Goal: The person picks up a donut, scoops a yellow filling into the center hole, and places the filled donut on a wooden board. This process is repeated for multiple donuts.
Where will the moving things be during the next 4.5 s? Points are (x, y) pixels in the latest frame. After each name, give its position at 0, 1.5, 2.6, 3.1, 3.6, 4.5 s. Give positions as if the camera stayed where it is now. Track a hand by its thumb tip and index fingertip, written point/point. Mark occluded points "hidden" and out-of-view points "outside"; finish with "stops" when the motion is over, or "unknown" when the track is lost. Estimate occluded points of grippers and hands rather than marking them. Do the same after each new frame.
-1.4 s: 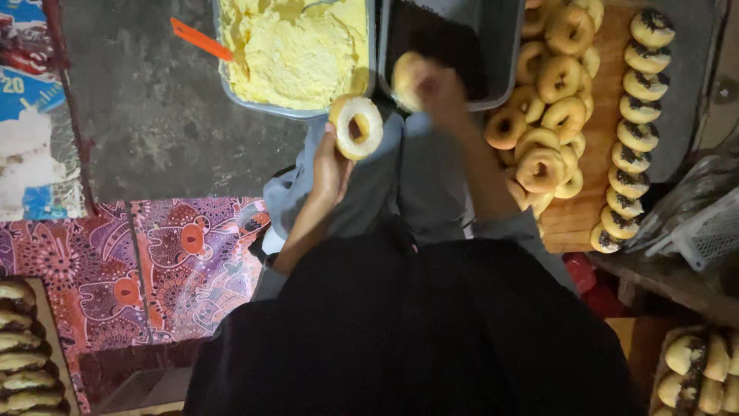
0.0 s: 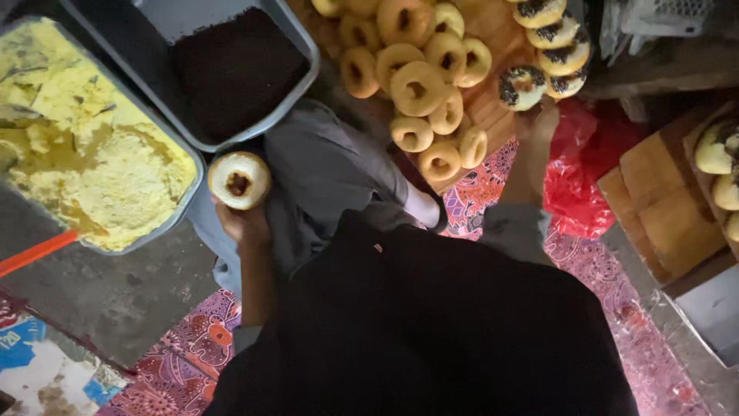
ring donut with cream and sprinkles: (522, 88) (501, 117) stops
ring donut with cream and sprinkles: (239, 181) (197, 93) (508, 80) (502, 98) (498, 92) (500, 82)
left hand: (210, 198)/(222, 173) (207, 201)/(222, 196) stops
right hand: (543, 85)/(540, 71) (215, 70)/(208, 55) (524, 83)/(535, 72) (512, 95)/(538, 78) (478, 107)/(526, 75) (444, 47)/(466, 27)

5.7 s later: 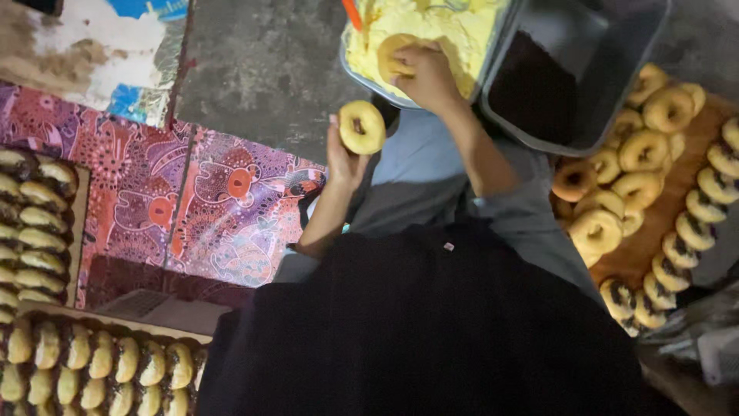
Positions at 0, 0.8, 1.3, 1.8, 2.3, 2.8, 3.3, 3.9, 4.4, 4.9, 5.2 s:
ring donut with cream and sprinkles: (400, 58) (376, 93) (376, 121) (408, 132) (444, 120) (468, 115) (537, 110) (625, 208) (648, 289) (654, 282) (654, 282)
ring donut with cream and sprinkles: (360, 127) (360, 124) (364, 128) (390, 124) (401, 132) (417, 143) (464, 167) (458, 159) (465, 158) (488, 194) (566, 102)
left hand: (331, 118)/(358, 110) (333, 117)/(357, 107) (346, 114)/(369, 105) (380, 129)/(391, 107) (379, 134)/(400, 120) (387, 140)/(409, 127) (436, 159)/(455, 159) (433, 151)/(453, 149) (452, 149)/(471, 147) (481, 168)/(486, 157) (458, 150)/(468, 149)
right hand: (396, 76)/(398, 50) (389, 121)/(379, 96) (396, 140)/(386, 113) (403, 153)/(417, 119) (425, 139)/(431, 109) (433, 149)/(451, 103) (538, 111)/(545, 96) (635, 228)/(636, 211) (652, 301)/(661, 301) (527, 192)/(518, 178) (563, 106)/(561, 93)

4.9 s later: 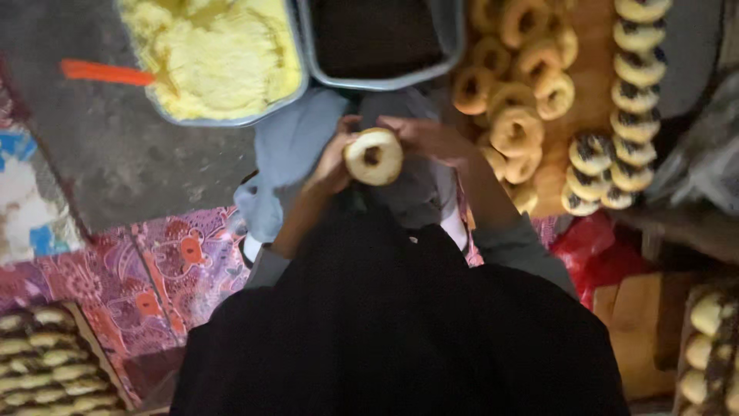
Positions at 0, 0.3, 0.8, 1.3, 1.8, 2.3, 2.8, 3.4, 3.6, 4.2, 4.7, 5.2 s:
ring donut with cream and sprinkles: (373, 156) (395, 24) (380, 36) (373, 21) (473, 66) (617, 133) (613, 130) (605, 127) stops
pale ring donut: hidden hidden hidden hidden hidden hidden hidden (616, 82) (546, 88) (295, 110) (232, 49) (223, 60)
golden ring donut: (538, 67) (538, 67) (538, 67) (538, 67) (538, 67) (538, 67) (538, 67) (538, 67) (547, 66) (290, 140) (234, 143) (232, 139)
left hand: (354, 133)/(361, 117) (316, 129)/(331, 121) (312, 132)/(326, 118) (311, 130)/(325, 116) (308, 129)/(326, 115) (311, 126)/(331, 111) (310, 124)/(331, 110) (311, 127)/(326, 108) (314, 126)/(330, 109) (263, 129)/(289, 103) (208, 146)/(227, 124) (208, 141)/(220, 116)
right hand: (416, 133)/(404, 122) (406, 26)/(402, 12) (396, 37)/(389, 20) (378, 30)/(376, 24) (511, 68)/(499, 53) (646, 144)/(652, 134) (646, 127)/(647, 125) (606, 78)/(616, 70) (563, 68)/(572, 55) (311, 129)/(308, 101) (239, 56)/(218, 47) (240, 90)/(216, 78)

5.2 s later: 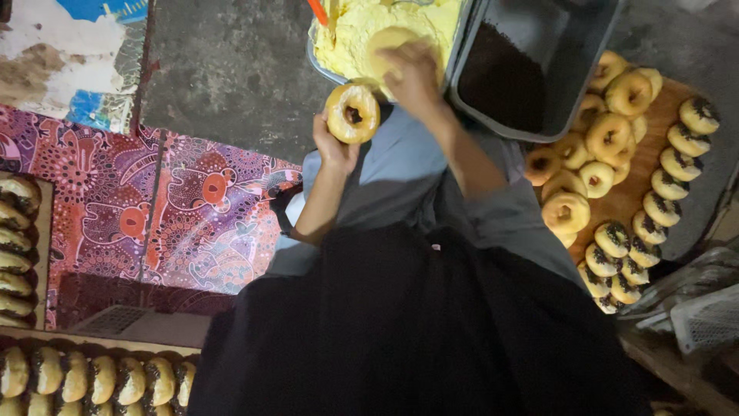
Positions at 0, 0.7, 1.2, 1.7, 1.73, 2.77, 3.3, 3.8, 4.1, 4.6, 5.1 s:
pale ring donut: (393, 51) (367, 86) (409, 86) (420, 92) (417, 93) (512, 101) (551, 144) (644, 231) (634, 234) stops
golden ring donut: (352, 114) (350, 104) (371, 100) (395, 92) (392, 91) (422, 121) (439, 131) (486, 146) (485, 144) (463, 137) (482, 77)
left hand: (323, 106)/(346, 91) (327, 90)/(356, 78) (339, 87)/(367, 77) (385, 96)/(387, 68) (383, 94)/(387, 68) (391, 113)/(416, 104) (415, 116)/(438, 110) (467, 126)/(493, 128) (468, 124)/(495, 132) (421, 117)/(438, 132) (332, 102)/(354, 113)
right hand: (386, 80)/(377, 61) (385, 99)/(372, 77) (408, 108)/(397, 80) (419, 95)/(421, 73) (415, 98)/(421, 73) (513, 102)/(514, 88) (571, 153)/(569, 138) (643, 241)/(657, 239) (635, 232)/(644, 232) (515, 115)/(502, 109) (481, 85)/(486, 71)

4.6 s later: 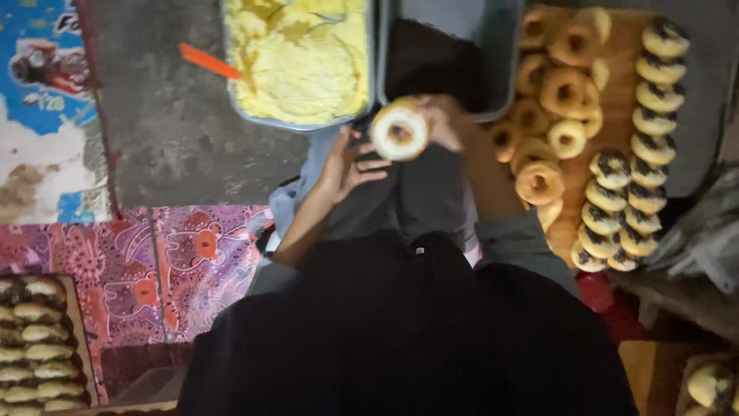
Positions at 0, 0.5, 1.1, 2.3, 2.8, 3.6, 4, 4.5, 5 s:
golden ring donut: (400, 132) (406, 65) (580, 148) (603, 151) stops
golden ring donut: hidden hidden hidden (583, 101) (603, 103) (329, 162) (246, 119) (238, 139) (242, 154)
golden ring donut: hidden hidden hidden hidden hidden (316, 145) (261, 148) stops
left hand: (341, 129)/(365, 138) (252, 142)/(277, 145) (328, 119)/(353, 128) (367, 117)/(388, 126) (347, 128)/(369, 136) (297, 144)/(328, 130) (226, 150)/(256, 131) (230, 142)/(255, 124) (232, 143)/(262, 127)
right hand: (440, 96)/(428, 92) (404, 74)/(405, 58) (599, 162)/(599, 155) (586, 106)/(599, 99) (611, 96)/(626, 92) (334, 181)/(337, 156) (276, 142)/(261, 123) (275, 140)/(255, 124) (287, 162)/(263, 150)

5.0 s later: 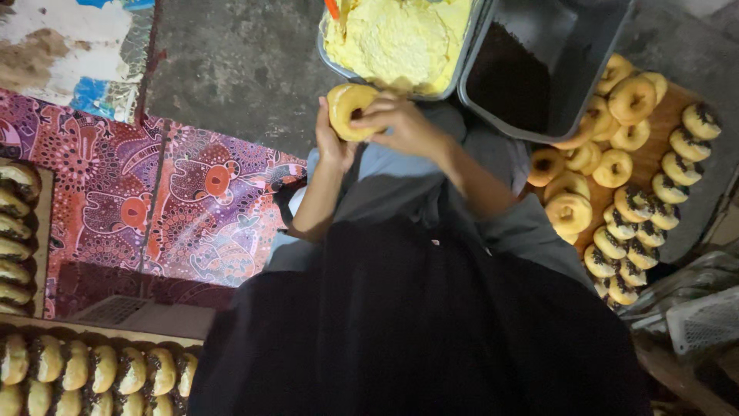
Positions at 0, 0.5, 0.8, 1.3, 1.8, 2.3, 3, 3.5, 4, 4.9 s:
golden ring donut: (356, 112) (396, 105) (431, 102) (492, 81) (591, 149) (633, 189) (638, 186) stops
golden ring donut: (341, 110) (377, 115) (401, 117) (416, 122) (462, 122) (481, 128) (473, 129) (481, 82) (561, 150) (631, 170)
left hand: (319, 99)/(351, 92) (357, 96)/(388, 91) (378, 94)/(409, 89) (388, 101)/(420, 99) (438, 97)/(470, 103) (464, 102)/(488, 109) (432, 117)/(440, 127) (397, 103)/(408, 112) (458, 116)/(470, 130) (471, 117)/(479, 133)
right hand: (375, 134)/(361, 115) (402, 132)/(397, 109) (436, 134)/(439, 97) (489, 95)/(495, 71) (604, 170)/(604, 153) (648, 200)/(654, 198) (502, 117)/(494, 111) (484, 88)/(484, 74) (586, 162)/(583, 149) (635, 183)/(640, 180)

